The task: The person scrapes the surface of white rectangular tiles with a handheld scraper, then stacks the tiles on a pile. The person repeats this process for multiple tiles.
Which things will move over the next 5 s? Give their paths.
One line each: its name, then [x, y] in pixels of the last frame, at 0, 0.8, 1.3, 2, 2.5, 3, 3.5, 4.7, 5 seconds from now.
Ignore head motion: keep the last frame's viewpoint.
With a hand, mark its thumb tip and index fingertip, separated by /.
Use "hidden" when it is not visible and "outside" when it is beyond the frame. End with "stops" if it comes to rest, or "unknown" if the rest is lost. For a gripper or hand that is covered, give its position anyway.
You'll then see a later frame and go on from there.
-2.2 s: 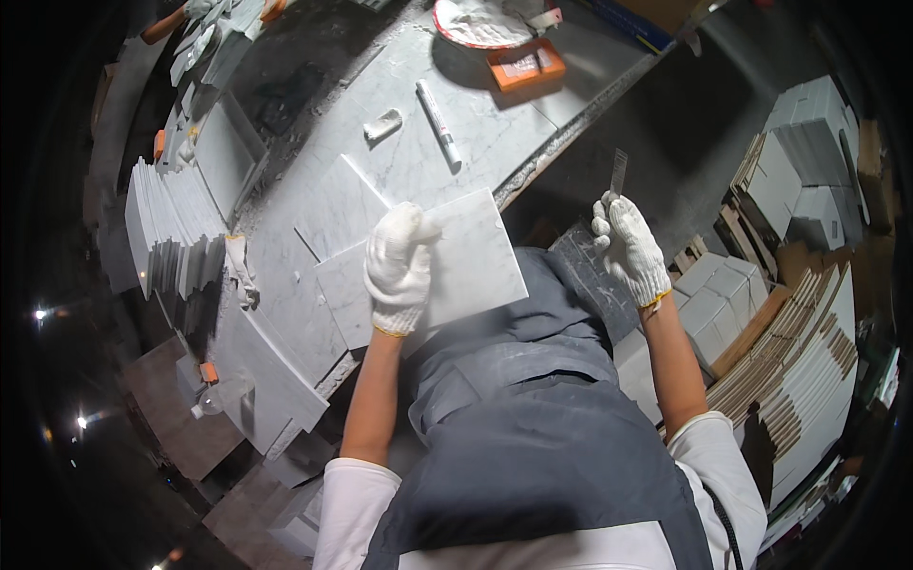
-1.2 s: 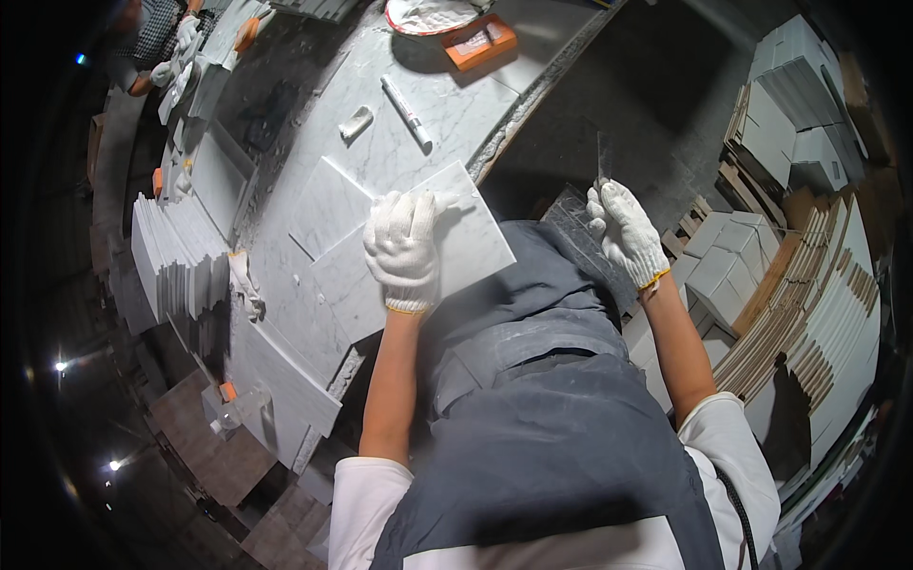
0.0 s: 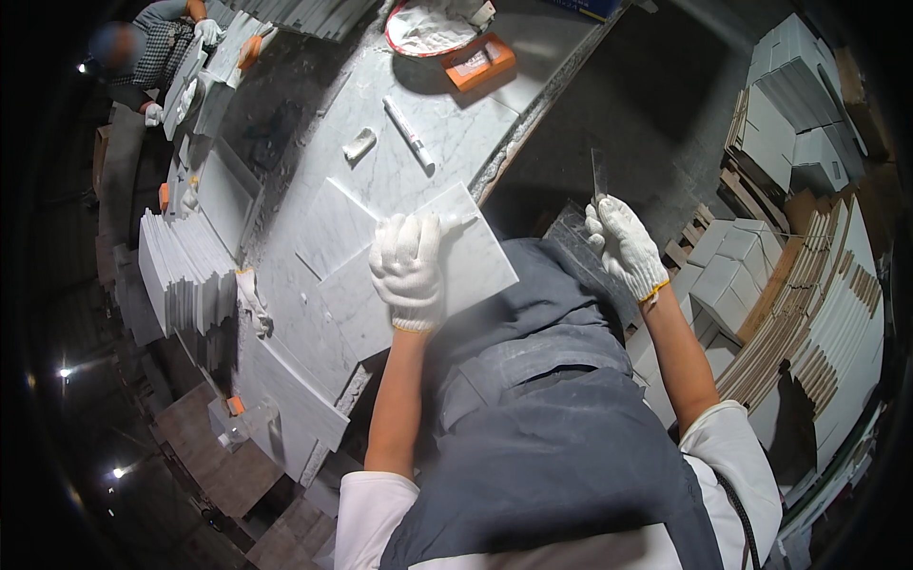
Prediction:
metal scraper blade: [598, 174] [593, 174] [590, 174] [592, 176] [599, 174] [591, 185] [571, 223] [482, 252] [484, 234]
small white glue bottle: [448, 225] [449, 225] [450, 226] [450, 225] [347, 176] [329, 120] stops
left hand: [425, 236]/[436, 217] [432, 237]/[436, 218] [429, 236]/[437, 221] [428, 239]/[436, 219] [361, 184]/[333, 171] [349, 120]/[333, 113] [352, 128]/[342, 121] [402, 263]/[371, 243] [417, 273]/[389, 253]
right hand: [605, 202]/[596, 198] [601, 201]/[593, 200] [597, 203]/[589, 201] [598, 203]/[591, 202] [603, 199]/[597, 201] [592, 207]/[592, 216] [570, 241]/[564, 244] [500, 261]/[499, 261] [503, 246]/[500, 247]

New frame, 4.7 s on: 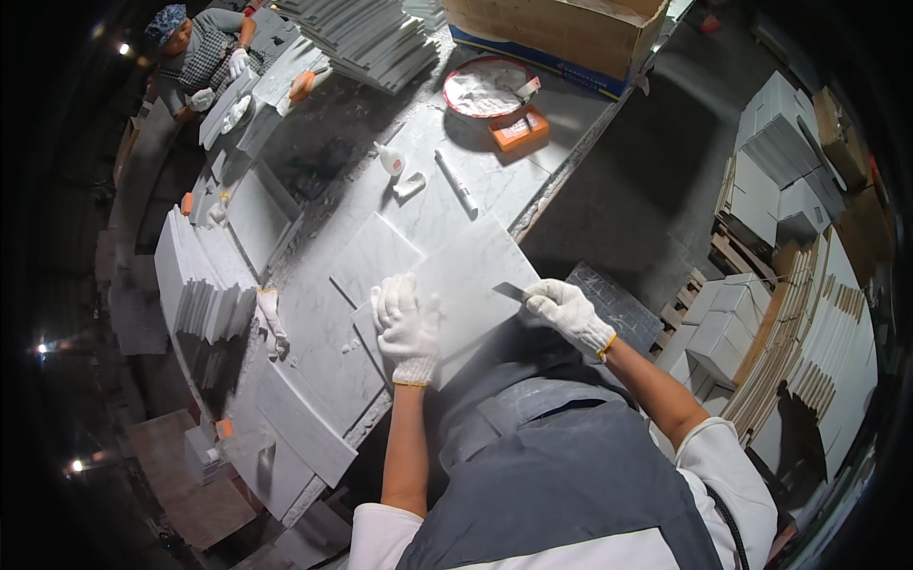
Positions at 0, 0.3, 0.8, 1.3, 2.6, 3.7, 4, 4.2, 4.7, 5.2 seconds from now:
metal scraper blade: [511, 292] [512, 277] [564, 244] [569, 216] [479, 109] [536, 226] [532, 229] [532, 227] [531, 226] [566, 218]
left hand: [436, 298]/[410, 275] [447, 310]/[423, 288] [455, 308]/[435, 291] [480, 267]/[470, 249] [459, 259]/[439, 242] [457, 256]/[438, 236] [454, 251]/[436, 235] [456, 254]/[437, 235] [452, 252]/[436, 236] [523, 281]/[507, 247]
right hand: [527, 299]/[524, 301] [529, 288]/[525, 290] [574, 262]/[565, 262] [583, 235]/[578, 223] [493, 110]/[493, 105] [561, 236]/[554, 228] [558, 238]/[552, 231] [553, 237]/[551, 228] [555, 237]/[553, 223] [585, 230]/[582, 224]

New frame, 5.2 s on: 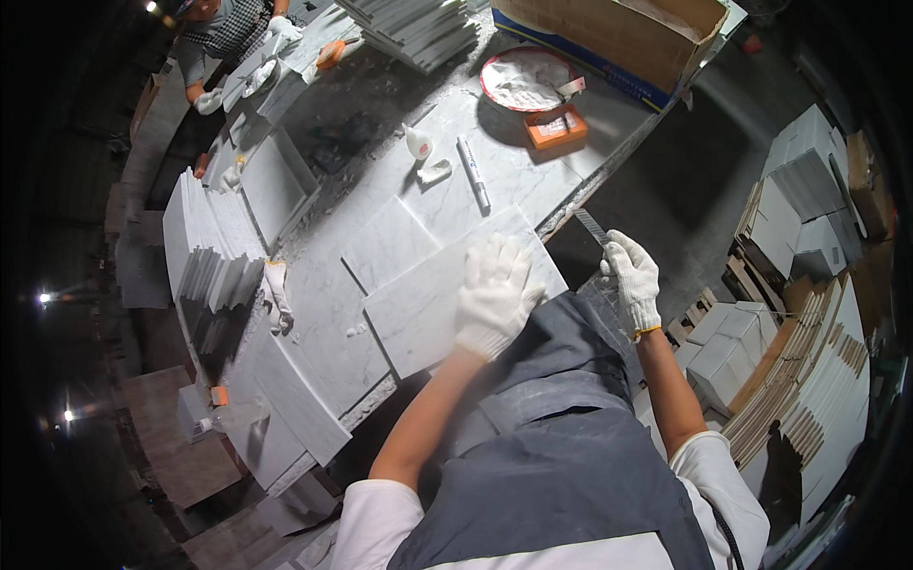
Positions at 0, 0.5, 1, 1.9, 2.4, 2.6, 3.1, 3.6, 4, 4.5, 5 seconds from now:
metal scraper blade: [592, 227] [611, 235] [610, 216] [536, 274] [539, 216] [534, 201] [575, 201] [509, 215] [507, 225] stops
left hand: [540, 286]/[528, 249] [554, 271]/[528, 235] [586, 296]/[592, 269] [542, 291]/[539, 291] [542, 323]/[525, 275] [536, 307]/[509, 260] [603, 338]/[603, 303] [540, 319]/[527, 281] stops
right hand: [610, 242]/[607, 234] [630, 251]/[621, 243] [628, 241]/[622, 225] [562, 288]/[557, 277] [566, 219]/[561, 211] [561, 211]/[555, 201] [598, 215]/[592, 203] [536, 210]/[526, 203] [533, 217]/[522, 208] [538, 221]/[526, 209] [541, 226]/[527, 214]

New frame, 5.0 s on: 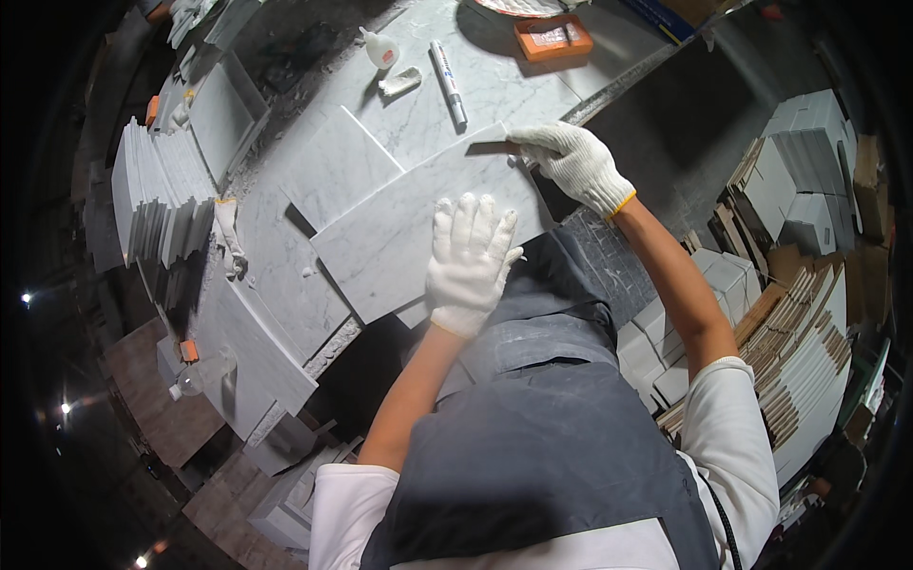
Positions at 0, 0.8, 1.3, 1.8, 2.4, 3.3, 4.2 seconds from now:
white marble tile: [431, 222] [431, 227] [433, 222] [436, 224] [435, 224] [430, 223] [392, 213]
metal scraper blade: [491, 147] [487, 131] [489, 153] [594, 191] [577, 208] [507, 157] [539, 202]
left hand: [517, 252]/[512, 214] [517, 253]/[509, 216] [517, 252]/[502, 215] [527, 252]/[502, 212] [534, 278]/[527, 281] [466, 261]/[446, 227] [440, 249]/[428, 197]
right hand: [527, 149]/[512, 134] [531, 140]/[512, 125] [524, 150]/[505, 138] [615, 217]/[612, 190] [604, 239]/[600, 224] [530, 180]/[523, 172] [544, 229]/[519, 230]

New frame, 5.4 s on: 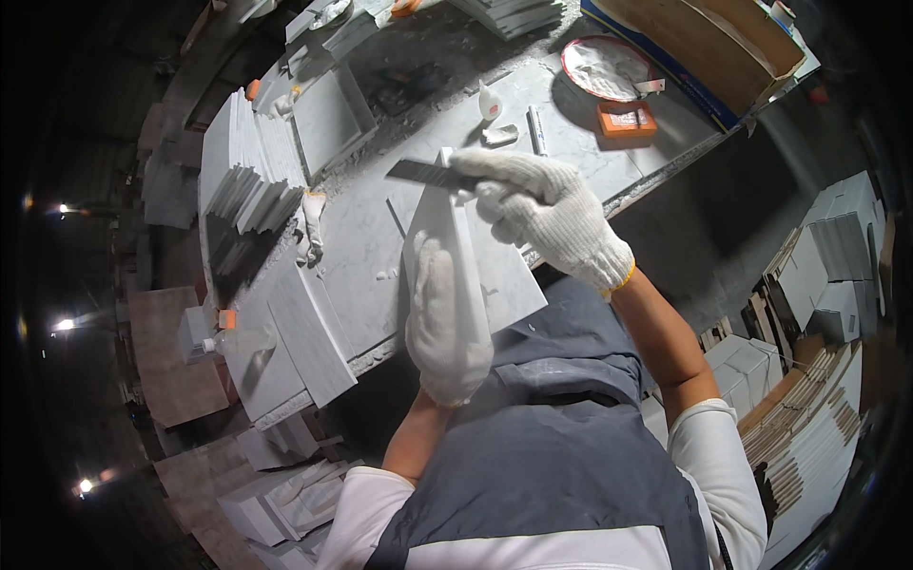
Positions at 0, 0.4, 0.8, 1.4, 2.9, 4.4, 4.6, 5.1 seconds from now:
white marble tile: [445, 256] [379, 241] [337, 265] [361, 263] [435, 273] [446, 259] [446, 255] [443, 267]
metal scraper blade: [425, 174] [560, 164] [490, 202] [377, 164] [415, 178] [423, 216] [434, 177] [417, 188]
left hand: [463, 287]/[431, 253] [395, 285]/[349, 255] [325, 298]/[314, 295] [373, 299]/[340, 282] [460, 307]/[426, 266] stops
right hand: [490, 196]/[460, 155] [568, 196]/[565, 178] [516, 220]/[509, 213] [417, 193]/[406, 154] [488, 221]/[450, 171] [483, 226]/[452, 191] [483, 212]/[458, 183] [469, 220]/[438, 194]

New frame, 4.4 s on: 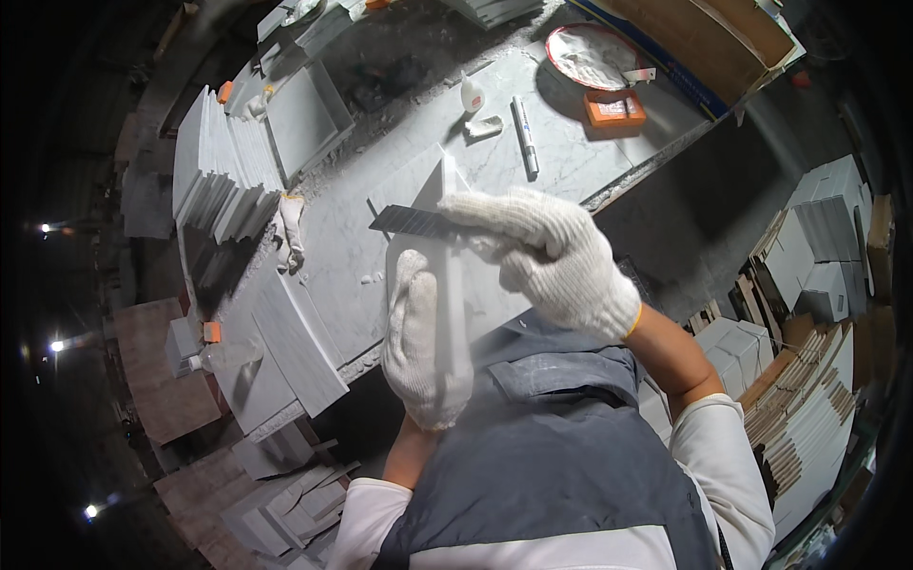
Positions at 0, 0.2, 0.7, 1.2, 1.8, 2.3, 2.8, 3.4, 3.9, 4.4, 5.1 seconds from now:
white marble tile: [435, 264] [435, 259] [433, 272] [420, 279] [406, 286] [396, 287] [393, 289] [384, 286] [360, 285] [313, 306] [313, 306]
metal scraper blade: [411, 222] [421, 179] [402, 192] [373, 233] [362, 236] [359, 200] [352, 186] [353, 188] [345, 202] [293, 233] [276, 260]
left hand: [453, 309]/[414, 268] [453, 308]/[415, 269] [449, 311]/[411, 272] [438, 312]/[398, 280] [422, 313]/[385, 292] [414, 318]/[371, 293] [408, 320]/[370, 292] [404, 320]/[361, 297] [375, 322]/[337, 308] [323, 347]/[310, 341] [329, 344]/[306, 342]
right hand: [476, 230]/[441, 194] [476, 215]/[448, 185] [461, 225]/[426, 198] [446, 228]/[404, 209] [431, 228]/[384, 209] [469, 225]/[381, 193] [433, 231]/[373, 190] [429, 219]/[379, 185] [406, 233]/[380, 193] [319, 269]/[307, 235] [305, 298]/[281, 245]

